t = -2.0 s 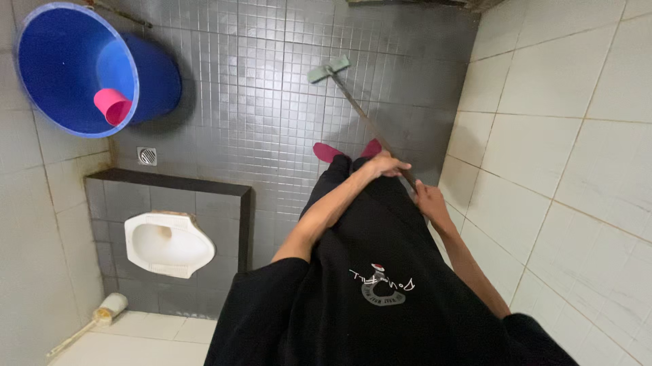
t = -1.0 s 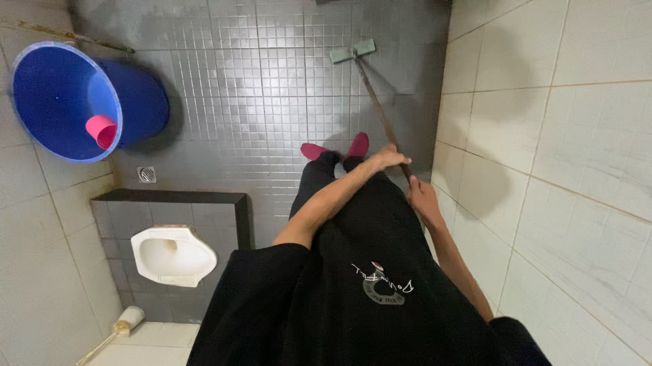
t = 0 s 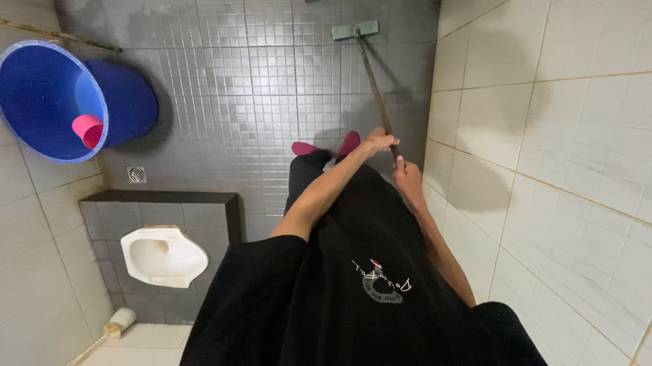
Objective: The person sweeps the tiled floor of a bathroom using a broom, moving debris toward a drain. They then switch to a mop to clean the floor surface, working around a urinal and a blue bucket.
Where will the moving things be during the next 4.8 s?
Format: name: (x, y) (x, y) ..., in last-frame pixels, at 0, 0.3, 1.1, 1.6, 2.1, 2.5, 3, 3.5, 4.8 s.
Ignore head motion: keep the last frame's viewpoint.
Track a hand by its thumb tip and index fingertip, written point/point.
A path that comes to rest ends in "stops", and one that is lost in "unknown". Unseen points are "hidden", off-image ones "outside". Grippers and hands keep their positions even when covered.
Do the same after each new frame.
long-handled floor brush with green head: (376, 91) (376, 89) (373, 92) (371, 94) (371, 86) (383, 105) (379, 85) (381, 71) (423, 78)
left hand: (398, 141)/(391, 141) (399, 137)/(394, 140) (397, 142)/(394, 143) (399, 141)/(395, 144) (389, 136)/(369, 122) (405, 157)/(386, 148) (395, 134)/(387, 139) (394, 119)/(387, 117) (428, 145)/(422, 133)
right hand: (400, 157)/(394, 172) (399, 155)/(393, 169) (396, 159)/(392, 174) (390, 161)/(386, 173) (384, 153)/(380, 163) (405, 173)/(400, 182) (387, 144)/(386, 154) (389, 126)/(387, 137) (427, 144)/(424, 158)

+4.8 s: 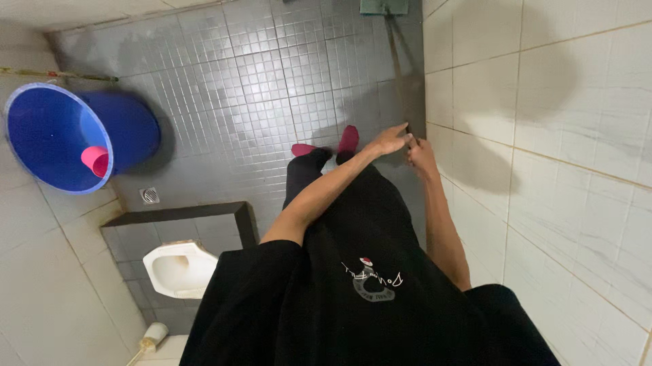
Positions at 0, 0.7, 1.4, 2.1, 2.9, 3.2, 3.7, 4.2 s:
long-handled floor brush with green head: (396, 67) (408, 89) (406, 105) (403, 129) (400, 74) (397, 82) (380, 138) (393, 126)
left hand: (412, 134)/(406, 122) (419, 165)/(420, 158) (413, 188)/(414, 170) (401, 198)/(402, 191) (386, 154)/(391, 137) (371, 152)/(379, 145) (346, 189)/(351, 188) (362, 174)/(373, 157)
right hand: (409, 133)/(409, 148) (420, 163)/(416, 178) (417, 181)/(413, 192) (402, 212)/(395, 217) (382, 152)/(373, 155) (374, 159)/(365, 164) (338, 208)/(329, 210) (361, 185)/(348, 188)

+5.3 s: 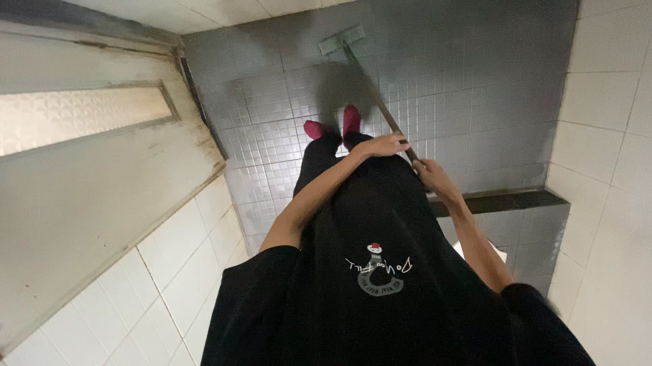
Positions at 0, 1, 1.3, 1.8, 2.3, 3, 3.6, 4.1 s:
long-handled floor brush with green head: (378, 98) (391, 102) (393, 87) (399, 108) (400, 87) (403, 103) (424, 89) (430, 114)
left hand: (410, 147)/(408, 137) (412, 163)/(413, 152) (412, 164)/(416, 149) (414, 166)/(419, 155) (400, 132)/(403, 125) (365, 108)/(371, 102) (353, 86)/(361, 80) (378, 87)/(385, 84)
right hand: (415, 162)/(413, 172) (423, 180)/(420, 183) (419, 158)/(415, 165) (426, 191)/(419, 189) (425, 159)/(421, 169) (427, 181)/(424, 193) (438, 161)/(432, 174) (421, 190)/(413, 204)

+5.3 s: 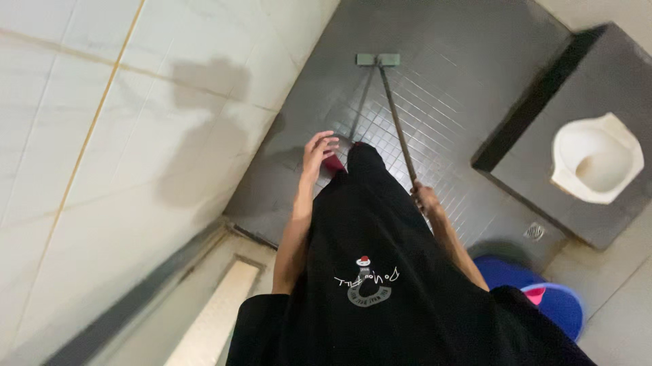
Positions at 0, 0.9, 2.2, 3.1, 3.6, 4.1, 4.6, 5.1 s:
long-handled floor brush with green head: (395, 118) (410, 147) (458, 49) outside outside (473, 41) (441, 99) (443, 124)
left hand: (326, 137)/(332, 133) (362, 132)/(369, 130) (368, 79)/(375, 78) (381, 51)/(385, 52) (408, 37)/(412, 38) (420, 45)/(424, 47) (429, 104)/(432, 109) (425, 116)/(428, 121)
right hand: (414, 176)/(409, 190) (404, 211)/(400, 231) (457, 101)/(450, 113) outside/(499, 6) (497, 28)/(492, 39) (465, 109)/(457, 123) (423, 162)/(408, 178) (408, 171)/(389, 180)

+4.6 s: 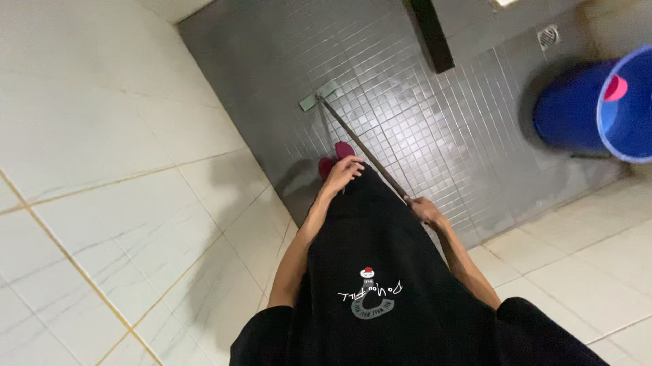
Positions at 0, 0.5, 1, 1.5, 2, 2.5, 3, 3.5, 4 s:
long-handled floor brush with green head: (359, 143) (381, 152) (409, 116) (424, 121) (426, 152) (436, 153) (443, 150) (427, 176) (462, 170)
left hand: (357, 164)/(363, 161) (365, 171)/(371, 168) (355, 170)/(361, 168) (355, 169)/(361, 166) (362, 171)/(368, 169) (361, 175)/(367, 173) (365, 177)/(371, 176) (379, 177)/(384, 177) (396, 172)/(402, 171)
right hand: (403, 195)/(410, 210) (403, 210)/(401, 224) (416, 168)/(411, 179) (426, 169)/(419, 178) (427, 208)/(420, 220) (432, 204)/(423, 216) (435, 198)/(426, 208) (413, 232)/(401, 243) (445, 218)/(432, 227)

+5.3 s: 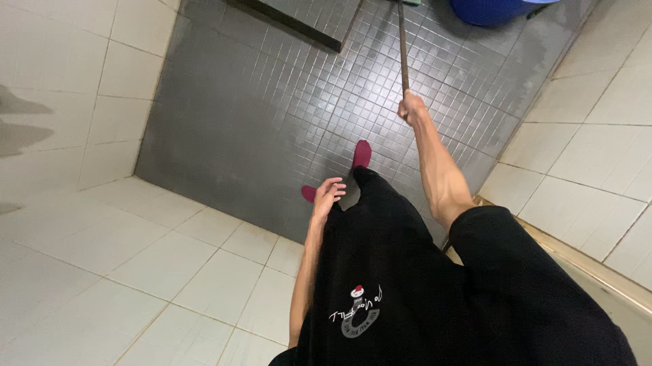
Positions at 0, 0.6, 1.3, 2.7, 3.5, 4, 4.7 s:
long-handled floor brush with green head: (403, 49) (403, 50) (395, 79) (506, 111) (523, 111) (478, 162) (472, 171)
left hand: (335, 184)/(340, 179) (338, 178)/(343, 173) (333, 179)/(339, 175) (372, 173)/(378, 170) (398, 159)/(404, 157) (413, 165)/(419, 165) (408, 169)/(414, 169)
right hand: (407, 83)/(401, 98) (408, 92)/(402, 106) (404, 126)/(399, 143) (489, 152)/(479, 161) (505, 157)/(490, 167) (459, 222)/(443, 235) (451, 230)/(438, 241)

